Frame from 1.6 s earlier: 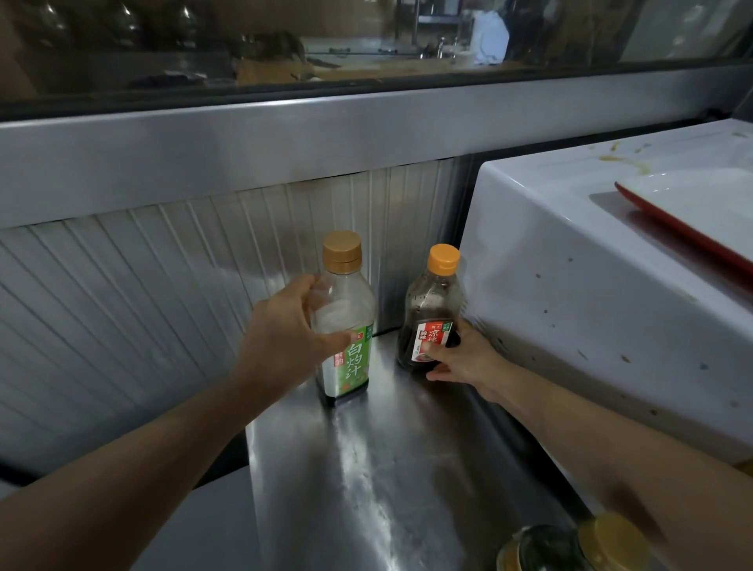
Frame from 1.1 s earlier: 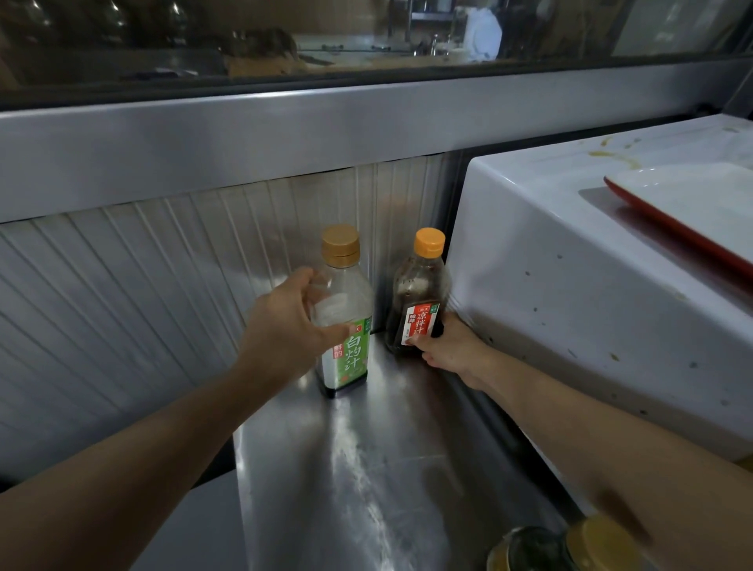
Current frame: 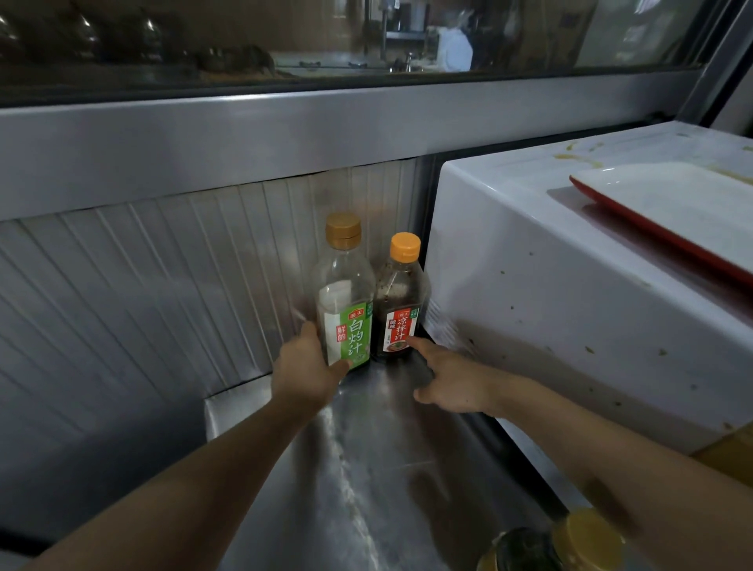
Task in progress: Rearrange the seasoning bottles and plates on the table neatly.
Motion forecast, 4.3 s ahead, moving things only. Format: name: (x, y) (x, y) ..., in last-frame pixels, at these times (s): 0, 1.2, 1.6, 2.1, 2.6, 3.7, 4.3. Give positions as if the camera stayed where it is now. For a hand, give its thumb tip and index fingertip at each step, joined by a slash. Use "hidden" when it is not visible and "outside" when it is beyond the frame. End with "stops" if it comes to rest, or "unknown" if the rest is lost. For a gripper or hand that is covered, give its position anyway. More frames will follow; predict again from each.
small yellow-label glass bottle: (544, 549) (544, 549) (544, 549) (544, 549) (544, 549) (370, 447) (300, 342)
left hand: (354, 361)/(328, 334) (352, 353)/(319, 334) (374, 365)/(347, 330) (489, 538)/(442, 445) outside/(530, 503) (392, 419)/(370, 412) (312, 315)/(292, 314)
right hand: (412, 387)/(401, 328) (419, 386)/(403, 325) (442, 383)/(418, 301) outside/(696, 335) outside (578, 527)/(573, 418) (410, 442)/(406, 389)

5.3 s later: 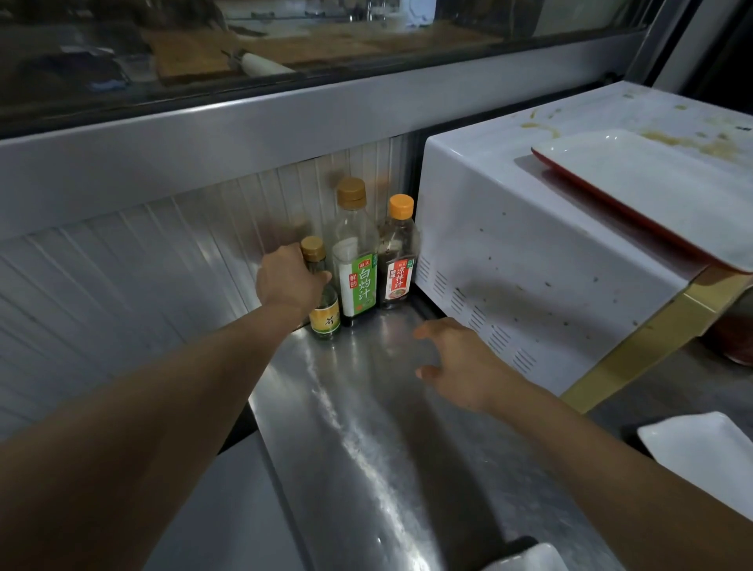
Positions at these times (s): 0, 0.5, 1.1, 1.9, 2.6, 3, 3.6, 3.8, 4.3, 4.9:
large ketchup squeeze bottle with orange nozzle: (732, 336) (732, 336) (732, 336) (732, 336) outside outside outside outside outside (300, 374)
left hand: (329, 270)/(311, 266) (327, 270)/(311, 262) (386, 346)/(370, 296) outside outside outside outside outside outside (386, 279)/(173, 169)
right hand: (415, 364)/(410, 324) (416, 365)/(411, 327) (492, 388)/(488, 317) outside outside outside outside outside outside (485, 430)/(436, 335)

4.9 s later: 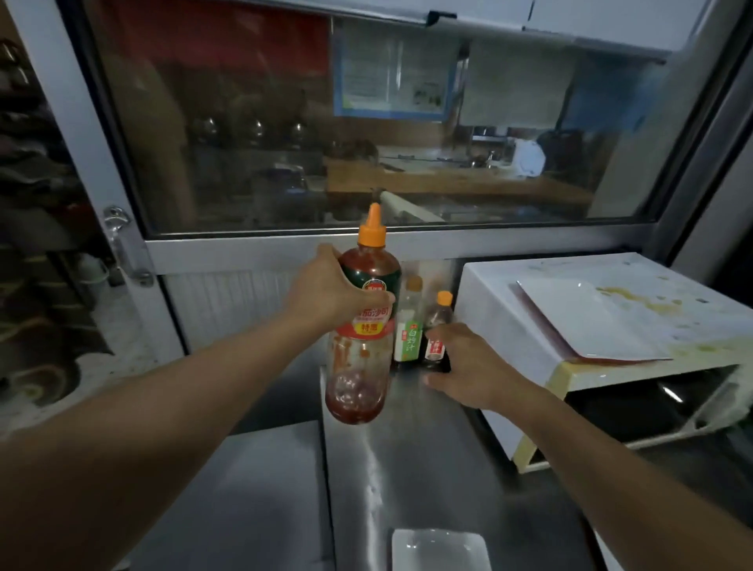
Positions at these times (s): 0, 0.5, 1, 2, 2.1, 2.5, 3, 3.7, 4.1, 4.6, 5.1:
large ketchup squeeze bottle with orange nozzle: (364, 326) (334, 326) (348, 322) stops
white rectangular plate with red underside: (609, 556) (609, 556) (609, 556) (609, 556) (609, 556) (609, 556) (609, 556) (609, 556) (609, 556) (609, 556) outside
left hand: (393, 296)/(352, 260) (354, 317)/(326, 292) (365, 315)/(339, 292) (362, 362)/(335, 340) (361, 364)/(334, 341) (362, 395)/(353, 367) (422, 410)/(413, 377) outside/(505, 528) outside/(569, 569) outside outside
right hand: (422, 370)/(416, 335) (381, 374)/(386, 341) (385, 371)/(395, 341) (392, 387)/(402, 356) (391, 388)/(401, 357) (396, 408)/(409, 367) (465, 442)/(482, 390) outside/(675, 537) outside/(714, 556) outside/(689, 511) (654, 549)/(626, 502)

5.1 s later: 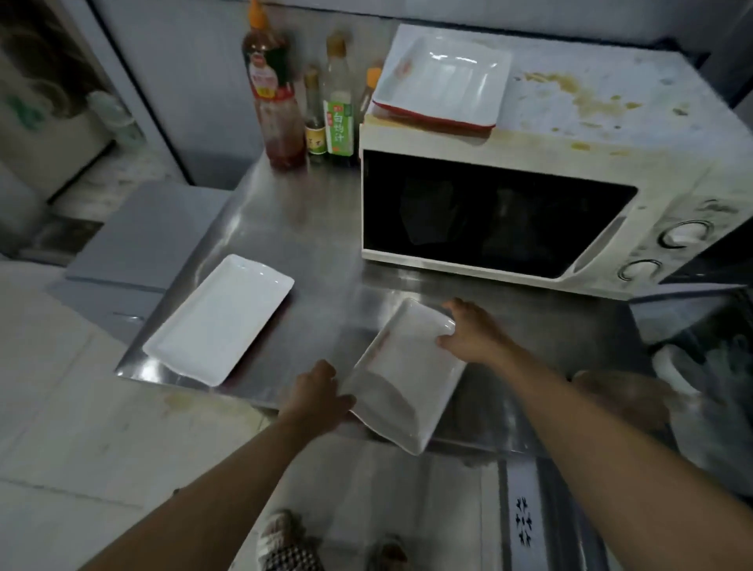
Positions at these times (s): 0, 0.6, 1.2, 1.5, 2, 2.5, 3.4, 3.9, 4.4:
white rectangular plate with red underside: (406, 373) (390, 371) (271, 320) (246, 320) (246, 328) (246, 330) (267, 289) (275, 293) (275, 293)
left hand: (350, 396)/(332, 376) (322, 396)/(323, 391) (179, 358)/(183, 360) (162, 347)/(155, 349) (158, 350)/(140, 347) (167, 352)/(146, 351) (188, 280)/(169, 266) (293, 162)/(274, 133) (392, 94)/(366, 91)
right hand: (432, 338)/(445, 307) (450, 324)/(432, 310) (328, 267)/(316, 261) (290, 262)/(280, 256) (283, 273)/(272, 268) (290, 282)/(278, 272) (299, 271)/(312, 246) (337, 168)/(352, 129) (484, 81)/(501, 44)

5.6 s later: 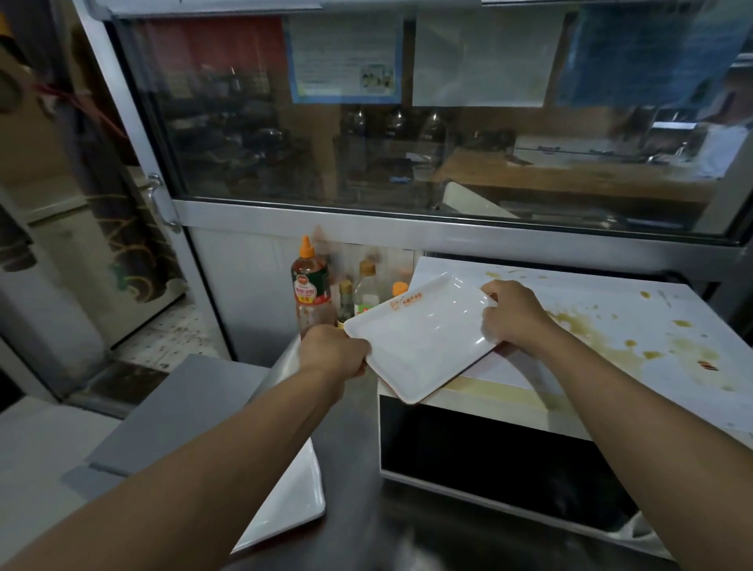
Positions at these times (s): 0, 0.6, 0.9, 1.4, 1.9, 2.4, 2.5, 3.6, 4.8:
white rectangular plate with red underside: (424, 336) (252, 376) (227, 444) (248, 495) (256, 496) (259, 495) (258, 492) (306, 374) (299, 371)
left hand: (362, 347)/(360, 346) (163, 409)/(146, 408) (142, 467)/(137, 466) (180, 509)/(177, 501) (189, 504)/(182, 497) (191, 518)/(188, 516) (190, 512)/(187, 514) (266, 366)/(268, 366) (252, 404)/(260, 377)
right hand: (496, 319)/(489, 313) (342, 341)/(334, 337) (310, 418)/(303, 411) (323, 470)/(316, 461) (328, 471)/(323, 461) (316, 475)/(321, 464) (316, 473)/(321, 463) (348, 384)/(355, 380) (312, 423)/(324, 392)

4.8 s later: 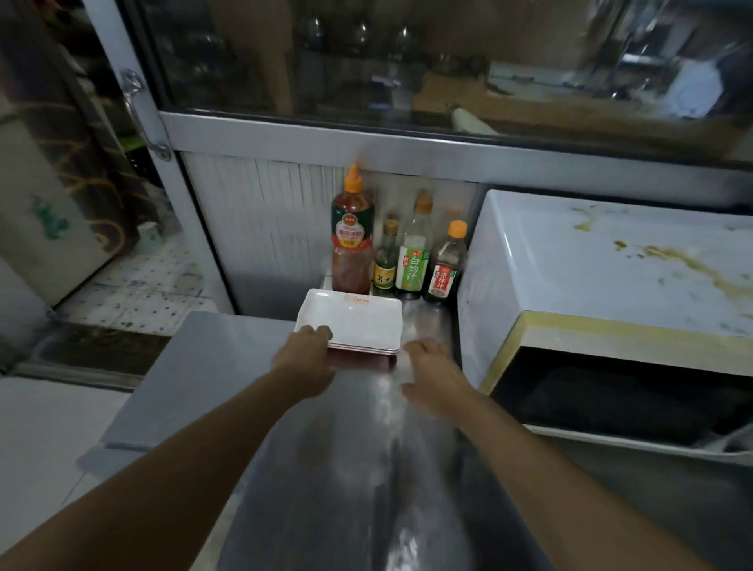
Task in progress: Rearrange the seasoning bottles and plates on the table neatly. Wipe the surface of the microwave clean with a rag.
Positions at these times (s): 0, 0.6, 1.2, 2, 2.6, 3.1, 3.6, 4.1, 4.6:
left hand: (329, 365)/(326, 334) (438, 517)/(420, 441) outside/(668, 558) outside outside outside outside outside (739, 308)/(725, 271)
right hand: (406, 379)/(406, 345) (532, 527)/(517, 458) outside outside outside outside outside outside outside

